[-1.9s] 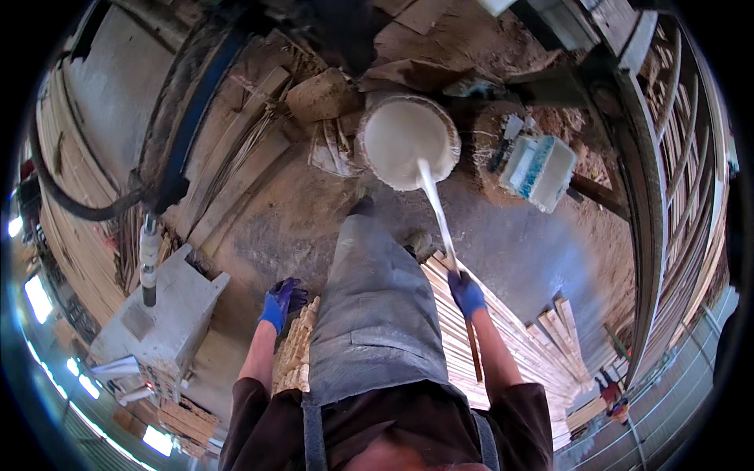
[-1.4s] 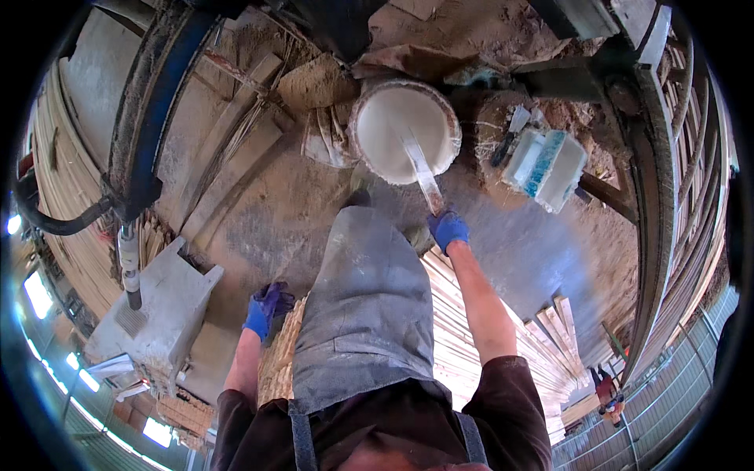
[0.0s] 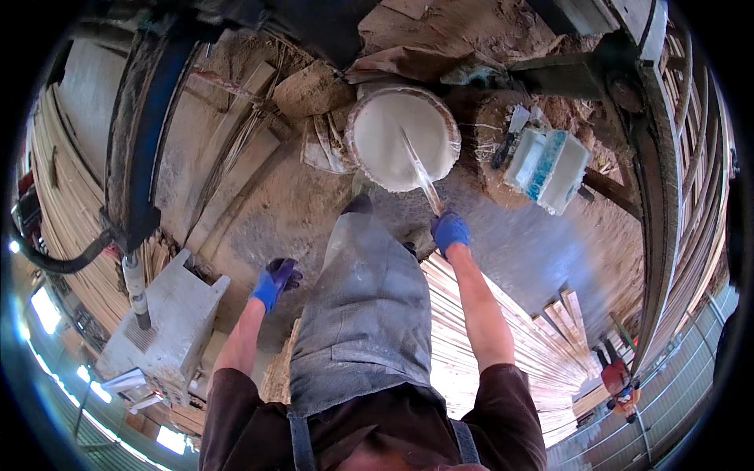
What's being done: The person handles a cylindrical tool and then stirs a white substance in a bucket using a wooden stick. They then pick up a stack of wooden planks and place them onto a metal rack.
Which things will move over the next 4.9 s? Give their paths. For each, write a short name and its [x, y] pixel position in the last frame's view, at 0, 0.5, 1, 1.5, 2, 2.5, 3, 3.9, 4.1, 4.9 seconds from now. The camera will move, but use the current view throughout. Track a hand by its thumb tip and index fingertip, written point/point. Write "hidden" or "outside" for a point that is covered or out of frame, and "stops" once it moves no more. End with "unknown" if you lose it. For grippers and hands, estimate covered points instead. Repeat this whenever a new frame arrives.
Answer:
wooden stirring stick: [426, 186] [444, 246] [426, 257] [434, 249] [453, 278] [523, 269] [591, 281] [572, 283] stops
round bucket of white glue: [403, 138] [403, 138] [406, 140] [409, 146] [424, 173] [469, 239] [605, 251] [655, 257] stops
left hand: [292, 260]/[296, 262] [344, 136]/[329, 132] [361, 112]/[349, 103] [365, 114]/[358, 107] [370, 165]/[360, 148] [334, 230]/[316, 216] [463, 234]/[433, 210] [582, 195]/[557, 170] [581, 191]/[551, 165] [574, 191]/[558, 159]
right hand: [434, 219]/[444, 214] [450, 286]/[458, 274] [438, 299]/[446, 290] [440, 278]/[444, 272] [459, 303]/[465, 294] [534, 286]/[534, 278] [590, 297]/[594, 292] [574, 288]/[566, 280] [572, 289]/[564, 281] [568, 291]/[559, 285]

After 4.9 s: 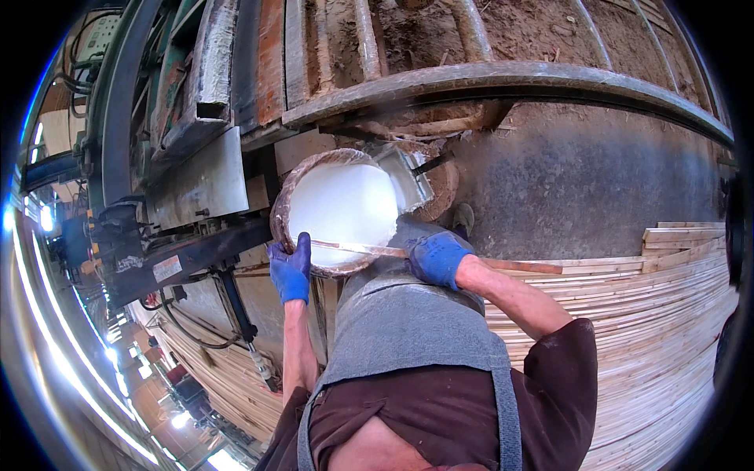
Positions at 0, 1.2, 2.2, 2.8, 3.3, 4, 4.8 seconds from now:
wooden stirring stick: [418, 254] [432, 250] [516, 252] [455, 250] [443, 232] [427, 270] [378, 294]
round bucket of white glue: [336, 212] [335, 215] [332, 221] [331, 222] [333, 241] [346, 264] [358, 240]
left hand: [303, 238]/[290, 236] [299, 249]/[289, 245] [301, 255]/[291, 252] [308, 264]/[298, 263] [320, 283]/[312, 284] [335, 293]/[328, 292] [332, 240]/[332, 236]
right hand: [416, 261]/[420, 259] [433, 255]/[438, 250] [537, 277]/[546, 271] [455, 262]/[460, 259] [447, 253]/[446, 241] [438, 287]/[451, 276] [358, 295]/[368, 286]

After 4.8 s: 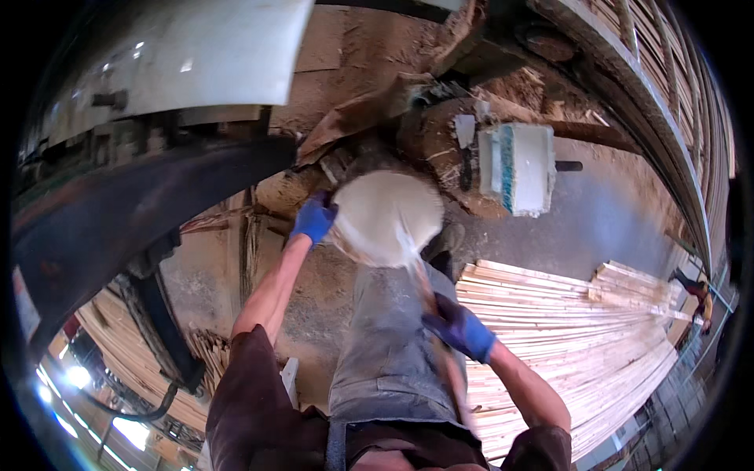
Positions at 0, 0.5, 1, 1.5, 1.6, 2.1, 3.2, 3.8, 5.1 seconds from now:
wooden stirring stick: [431, 312] [311, 231] [311, 231] [311, 231] [311, 231] [311, 231] [311, 231] [311, 231] hidden
black-handled putty knife: [465, 148] [465, 147] [451, 227] [401, 247] [395, 249] [388, 240] [420, 154] hidden hidden
left hand: [341, 207]/[334, 199] [299, 310]/[303, 307] [319, 403]/[321, 397] [270, 367]/[274, 364] [273, 366]/[276, 362] [277, 360]/[281, 354] [291, 356]/[297, 348] [395, 324]/[391, 321] [696, 125]/[687, 112]
right hand: [426, 320]/[429, 303] [456, 177]/[467, 158] [459, 242]/[459, 232] [408, 267]/[407, 260] [402, 271]/[402, 264] [396, 273]/[397, 262] [445, 341]/[441, 341] [461, 349]/[457, 347] [600, 267]/[596, 267]

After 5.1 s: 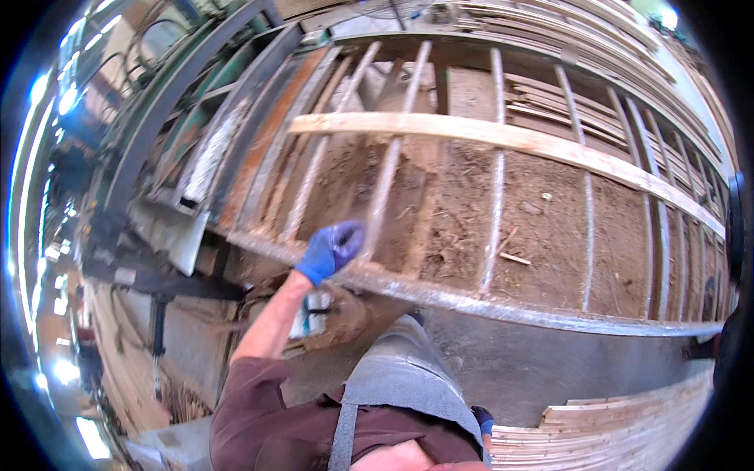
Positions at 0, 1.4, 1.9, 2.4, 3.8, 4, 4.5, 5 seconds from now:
long single wooden plank: [554, 147] [670, 205] [674, 204] [624, 119] hidden hidden hidden hidden
left hand: [363, 234]/[364, 228] [384, 200]/[397, 168] [338, 199]/[332, 188] [372, 82]/[367, 82] [427, 397]/[429, 390] [445, 447]/[440, 444] [404, 392]/[394, 387] [422, 417]/[417, 412]
right hand: [476, 406]/[472, 406] [589, 258]/[574, 245] [581, 225]/[563, 219] [565, 311]/[561, 303] [297, 407]/[296, 404] [299, 424]/[300, 423] [300, 439]/[303, 440] [305, 429]/[307, 429]

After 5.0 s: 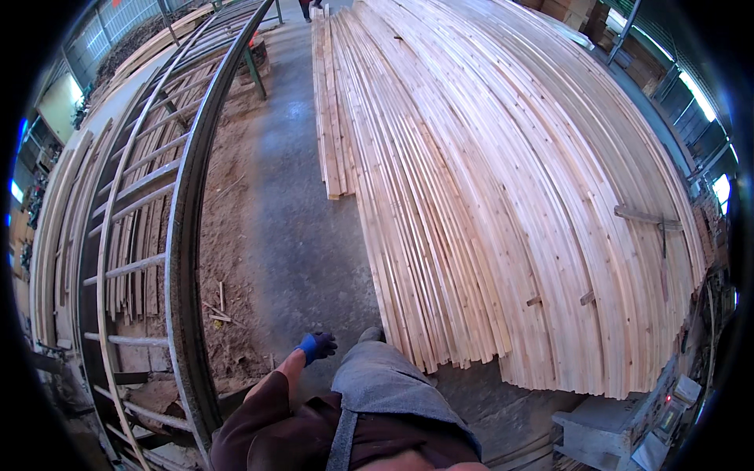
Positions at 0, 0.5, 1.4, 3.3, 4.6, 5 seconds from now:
left hand: [332, 334]/[335, 339] [330, 354]/[334, 360] [335, 340]/[338, 346] [539, 334]/[538, 335] [663, 375]/[666, 367] [666, 387]/[670, 379]
right hand: [447, 413]/[448, 409] [448, 414]/[448, 411] [443, 416]/[447, 408] [670, 339]/[680, 326] unknown

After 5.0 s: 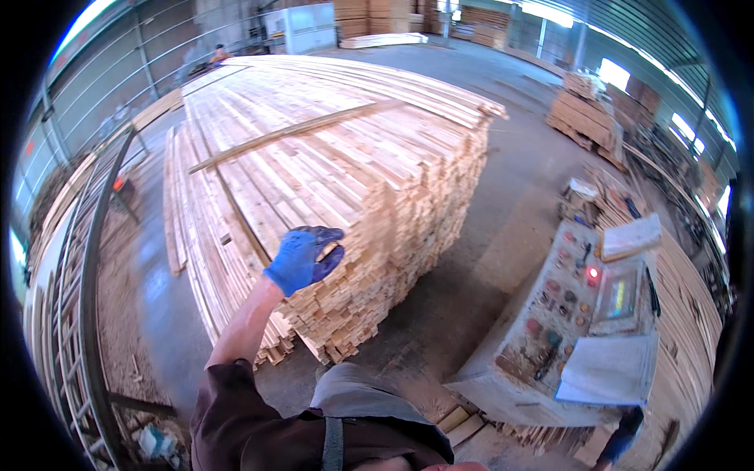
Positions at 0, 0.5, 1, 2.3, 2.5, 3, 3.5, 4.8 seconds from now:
bundle of long wooden planks: [359, 78] [359, 78] [359, 78] [417, 90] [413, 93] [409, 94] [414, 92] [394, 94]
left hand: [339, 253]/[339, 237] [342, 217]/[343, 206] [387, 126]/[391, 137] [432, 117]/[438, 131] [427, 112]/[426, 127] [432, 129]/[423, 128] [436, 130]/[424, 116] [427, 143]/[421, 122]
right hand: [627, 417]/[635, 406] [654, 414]/[660, 409] [554, 230]/[556, 216] [481, 107]/[478, 115] [479, 108]/[475, 117] [478, 112]/[477, 119] [479, 107]/[475, 113] [461, 114]/[457, 121]

